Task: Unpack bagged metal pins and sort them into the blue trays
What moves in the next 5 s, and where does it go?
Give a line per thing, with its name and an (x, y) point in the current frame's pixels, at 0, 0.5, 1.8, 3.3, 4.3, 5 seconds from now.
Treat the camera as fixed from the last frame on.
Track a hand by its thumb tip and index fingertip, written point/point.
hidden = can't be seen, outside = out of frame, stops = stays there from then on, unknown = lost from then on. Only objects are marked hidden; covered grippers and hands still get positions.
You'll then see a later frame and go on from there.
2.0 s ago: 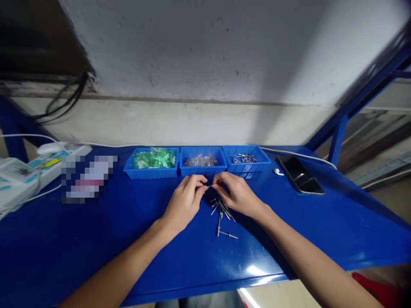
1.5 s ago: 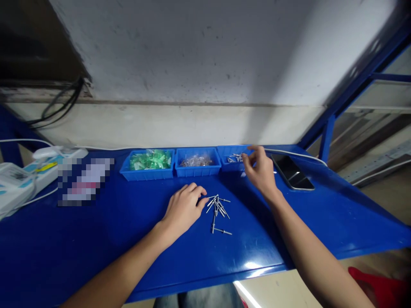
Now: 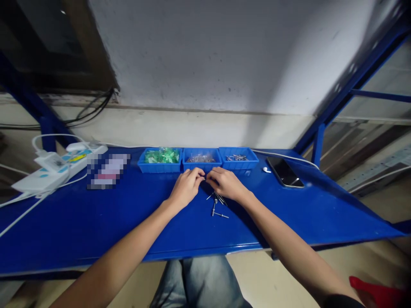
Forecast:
metal pin: hidden hidden hidden (207, 176) (219, 164) hidden
right hand: (208, 181)/(208, 181) (209, 177)/(206, 175) (209, 174)/(208, 175) (211, 177)/(210, 178) (226, 163)/(225, 169) (205, 184)/(204, 183)

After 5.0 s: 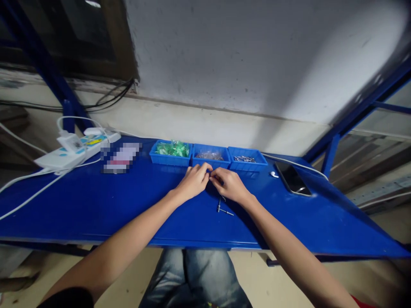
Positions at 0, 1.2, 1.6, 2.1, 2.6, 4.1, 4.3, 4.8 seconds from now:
metal pin: hidden hidden (214, 170) (231, 156) hidden hidden hidden hidden
left hand: (207, 173)/(212, 172) (209, 173)/(207, 180) (211, 173)/(213, 170) (217, 180)/(220, 175) (215, 184)/(214, 186) (218, 188)/(219, 190) (218, 187)/(219, 188) (212, 181)/(213, 183)
right hand: (213, 180)/(212, 180) (215, 176)/(214, 177) (219, 170)/(218, 174) (237, 160)/(237, 159) (228, 167)/(229, 166) (278, 166)/(287, 161) (282, 181)/(293, 177) (288, 187)/(300, 186)

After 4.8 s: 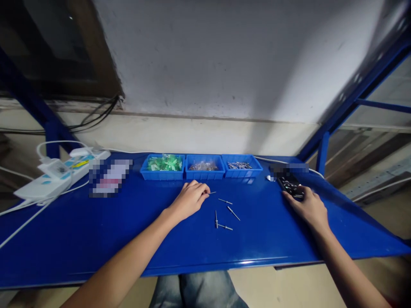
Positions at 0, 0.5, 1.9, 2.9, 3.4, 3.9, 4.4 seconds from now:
metal pin: (212, 192) (214, 196) (207, 183) (212, 180) (244, 157) hidden hidden
left hand: (208, 194)/(209, 195) (210, 196)/(211, 198) (203, 185)/(205, 183) (206, 188)/(206, 195) (215, 209)/(218, 212) (213, 208)/(213, 209) (199, 196)/(201, 198)
right hand: (285, 191)/(296, 188) (283, 190)/(291, 184) (211, 185)/(209, 186) (218, 184)/(218, 190) (246, 163)/(247, 162) (223, 173)/(221, 171) (205, 200)/(206, 196)

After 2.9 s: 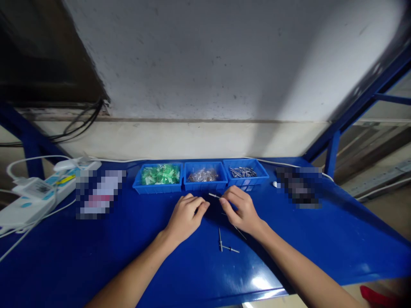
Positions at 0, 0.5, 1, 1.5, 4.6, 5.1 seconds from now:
metal pin: (215, 196) (249, 166) hidden hidden hidden hidden
metal pin: (230, 216) (230, 216) (230, 216) hidden (216, 197) (218, 201)
left hand: (208, 204)/(208, 211) (219, 228)/(222, 231) (216, 226)/(217, 227) (201, 212)/(203, 213) (211, 192)/(213, 193) (213, 196)/(216, 196)
right hand: (222, 200)/(222, 207) (252, 173)/(252, 172) (227, 186)/(224, 183) (207, 218)/(208, 213) unknown

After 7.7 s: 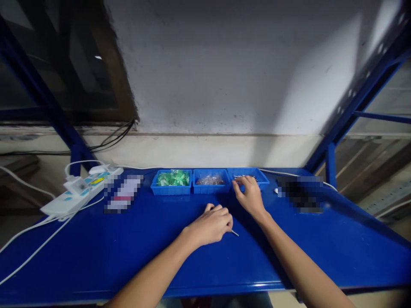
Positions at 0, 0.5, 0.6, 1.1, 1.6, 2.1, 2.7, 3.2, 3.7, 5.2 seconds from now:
blue plastic tray: (211, 181) (211, 181) (211, 181) (211, 181) (211, 181) (210, 184) (210, 193) (210, 188) (210, 182) (207, 179)
blue plastic tray: (249, 178) (249, 178) (249, 178) (249, 178) (245, 179) (248, 180) (260, 198) (252, 196) (240, 189) (240, 184)
heap of clear small bags: (210, 181) (210, 181) (210, 181) (210, 181) (210, 181) (212, 182) (211, 193) (212, 188) (215, 180) (219, 184)
heap of metal pins: (244, 178) (244, 178) (244, 178) (244, 178) (244, 178) (247, 180) (257, 198) (250, 196) (237, 188) (236, 191)
metal pin: (234, 233) (214, 195) (215, 196) (218, 193) hidden hidden hidden hidden hidden hidden
left hand: (232, 227)/(230, 231) (210, 191)/(213, 188) (210, 191)/(213, 189) (213, 193)/(216, 198) (213, 193)/(215, 191) (211, 192)/(208, 188) (222, 220)/(209, 200) (204, 207)/(209, 204) (203, 198)/(213, 194) (201, 198)/(196, 179)
right hand: (235, 182)/(234, 182) (220, 197)/(218, 198) (220, 197)/(218, 197) (221, 196)/(219, 194) (246, 177)/(247, 175) (244, 181)/(245, 190) (273, 205)/(281, 202) (265, 204)/(271, 199) (247, 198)/(254, 190) (248, 201)/(250, 188)

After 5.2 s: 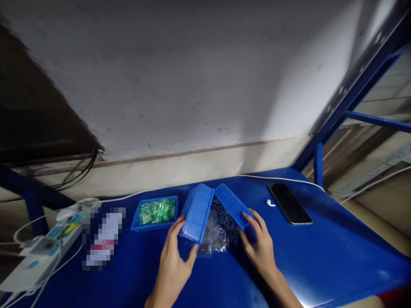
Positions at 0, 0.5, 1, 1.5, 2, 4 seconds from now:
blue tray with green bags: (155, 214) (155, 214) (155, 214) (155, 214) (155, 214) (188, 272)
blue plastic tray: (196, 213) (192, 187) (181, 186) (197, 186) (201, 186) (198, 203)
blue plastic tray: (233, 206) (231, 182) (220, 198) (239, 181) (234, 184) (232, 197)
left hand: (192, 243)/(183, 221) (185, 194)/(174, 185) (170, 194)/(163, 191) (183, 182)/(177, 177) (203, 198)/(206, 194) outside/(182, 248)
right hand: (242, 230)/(244, 215) (243, 185)/(246, 174) (231, 186)/(226, 178) (252, 174)/(254, 173) (246, 183)/(245, 172) unknown

